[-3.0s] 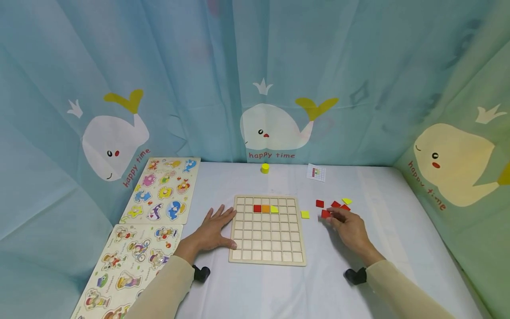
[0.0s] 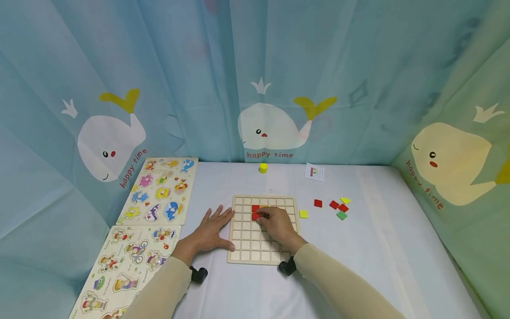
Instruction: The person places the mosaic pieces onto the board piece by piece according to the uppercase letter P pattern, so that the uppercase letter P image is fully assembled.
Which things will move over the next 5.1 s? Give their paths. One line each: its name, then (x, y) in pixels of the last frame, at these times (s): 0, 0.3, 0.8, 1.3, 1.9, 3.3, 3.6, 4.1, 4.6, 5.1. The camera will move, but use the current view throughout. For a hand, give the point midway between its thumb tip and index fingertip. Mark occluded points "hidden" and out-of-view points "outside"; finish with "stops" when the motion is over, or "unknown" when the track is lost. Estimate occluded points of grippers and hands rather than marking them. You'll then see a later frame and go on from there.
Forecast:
right hand: (266, 216) (266, 217) (266, 217) (266, 216) (277, 204) (357, 208) stops

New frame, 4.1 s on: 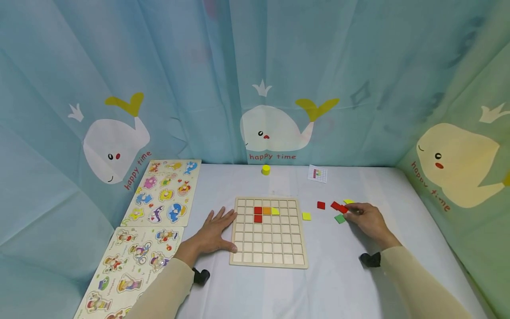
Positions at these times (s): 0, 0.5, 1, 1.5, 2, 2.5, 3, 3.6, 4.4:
red square tile: (343, 209) (344, 209) (346, 208) (341, 204) (330, 201) (316, 201) (300, 204) (271, 212) (259, 224)
right hand: (357, 211) (359, 211) (359, 208) (354, 204) (343, 202) (330, 202) (313, 204) (284, 213) (270, 225)

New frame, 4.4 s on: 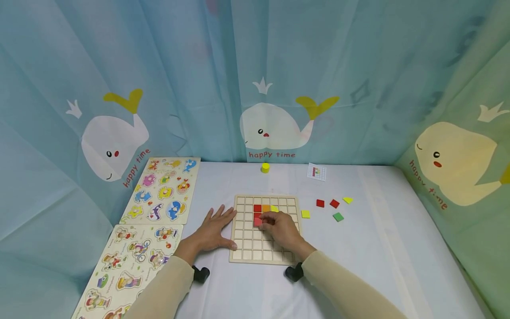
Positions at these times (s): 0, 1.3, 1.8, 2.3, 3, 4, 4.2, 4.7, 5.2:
red square tile: (334, 204) (334, 204) (334, 204) (334, 204) (334, 204) (332, 204) (331, 203) (335, 199) (326, 197)
right hand: (269, 223) (269, 226) (270, 222) (287, 208) (340, 200) (346, 206) (346, 205) (348, 200) (340, 198)

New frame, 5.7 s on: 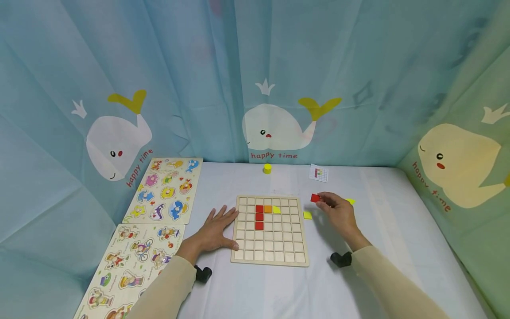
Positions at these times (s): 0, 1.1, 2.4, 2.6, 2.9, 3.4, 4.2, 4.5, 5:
red square tile: (315, 198) (286, 207) (261, 231) stops
right hand: (328, 199) (298, 209) (272, 232) (271, 234) (271, 236) (270, 236) (284, 218) (310, 201) (333, 202)

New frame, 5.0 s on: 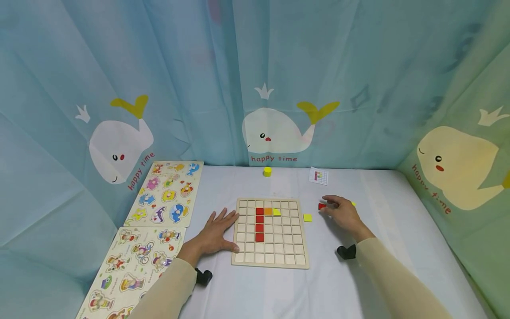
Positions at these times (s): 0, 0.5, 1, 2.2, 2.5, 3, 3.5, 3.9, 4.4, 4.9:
red square tile: (322, 206) (322, 206) (323, 204) (305, 198) (293, 206) (273, 226) (263, 238) (261, 243) stops
right hand: (332, 204) (333, 208) (334, 206) (317, 200) (305, 207) (284, 228) (273, 240) (272, 244) stops

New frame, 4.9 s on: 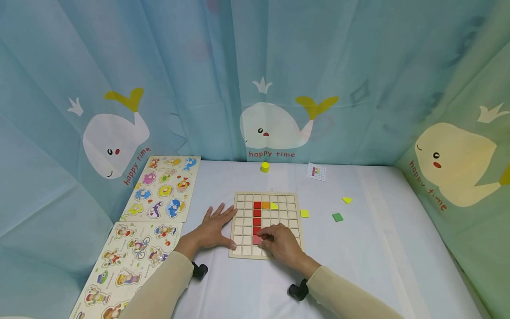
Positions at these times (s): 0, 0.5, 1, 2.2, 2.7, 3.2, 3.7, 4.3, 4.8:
green square tile: (337, 217) (337, 217) (337, 217) (337, 217) (337, 217) (335, 217) (336, 214) (337, 209) (320, 205)
right hand: (268, 241) (267, 241) (270, 236) (321, 209) (342, 213) (348, 219) (349, 215) (350, 210) (333, 205)

